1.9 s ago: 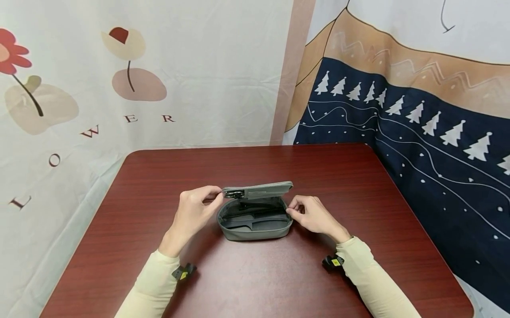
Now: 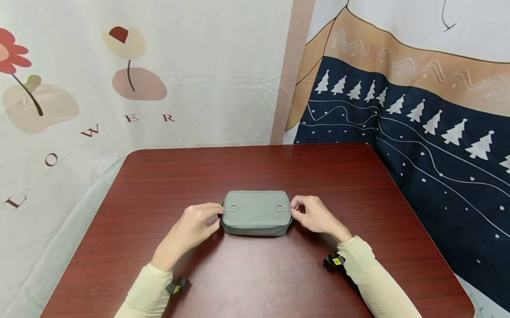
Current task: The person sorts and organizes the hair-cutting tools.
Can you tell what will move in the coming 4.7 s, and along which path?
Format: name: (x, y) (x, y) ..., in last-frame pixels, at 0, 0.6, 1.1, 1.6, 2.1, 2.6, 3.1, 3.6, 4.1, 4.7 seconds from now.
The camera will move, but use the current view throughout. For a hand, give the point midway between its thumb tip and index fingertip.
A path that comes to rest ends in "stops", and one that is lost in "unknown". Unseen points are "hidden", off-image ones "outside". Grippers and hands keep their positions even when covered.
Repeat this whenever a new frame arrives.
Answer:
left hand: (214, 216) (227, 214) stops
right hand: (286, 213) (286, 213) (286, 213) (286, 213) (286, 213) (285, 213) (284, 209) (282, 198) (279, 189) (269, 185)

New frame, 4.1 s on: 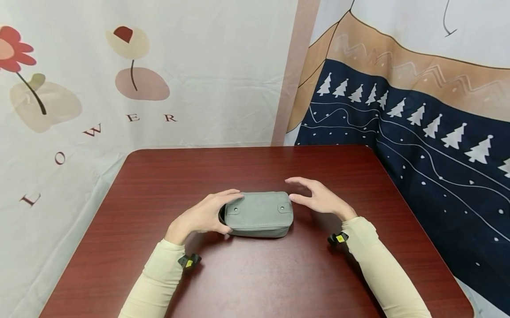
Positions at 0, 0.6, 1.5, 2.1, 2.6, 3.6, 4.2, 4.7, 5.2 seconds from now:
right hand: (281, 190) (271, 186) (273, 195) (273, 198) (278, 197) (281, 196) (288, 204) (292, 213) (293, 222)

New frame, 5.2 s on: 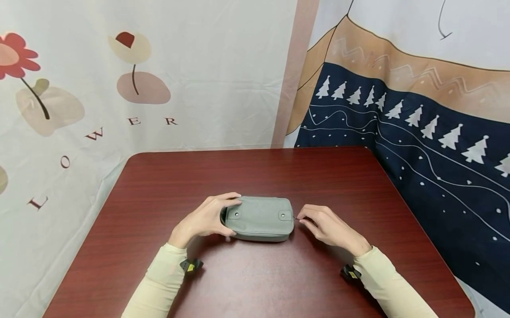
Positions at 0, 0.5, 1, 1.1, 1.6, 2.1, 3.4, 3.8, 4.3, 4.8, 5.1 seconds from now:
right hand: (293, 223) (292, 229) (293, 230) (291, 232) (283, 237) (272, 237) (246, 239) (247, 240) (245, 243) (250, 226) (255, 218)

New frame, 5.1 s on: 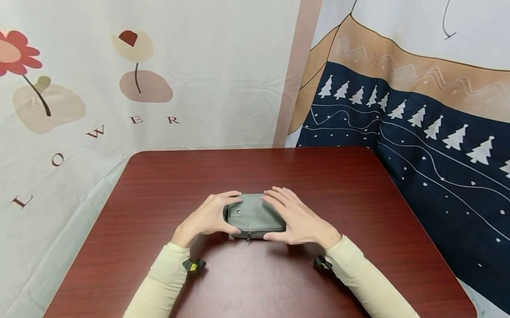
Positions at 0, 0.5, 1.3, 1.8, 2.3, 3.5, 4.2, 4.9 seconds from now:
left hand: (235, 216) (234, 216) (234, 215) (235, 215) (238, 210) (240, 242) stops
right hand: (256, 217) (260, 212) (269, 212) stops

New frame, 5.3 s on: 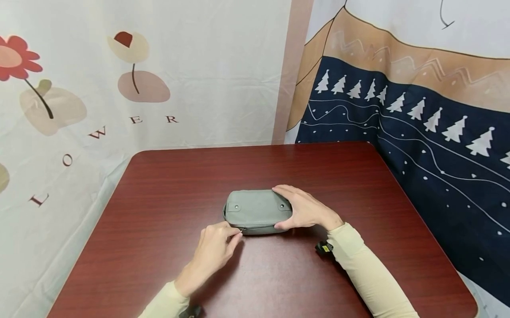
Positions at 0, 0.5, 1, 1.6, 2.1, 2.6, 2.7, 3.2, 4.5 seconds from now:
left hand: (233, 238) (220, 238) (217, 233) (211, 222) (213, 208) (216, 198) (217, 196) (223, 192) unknown

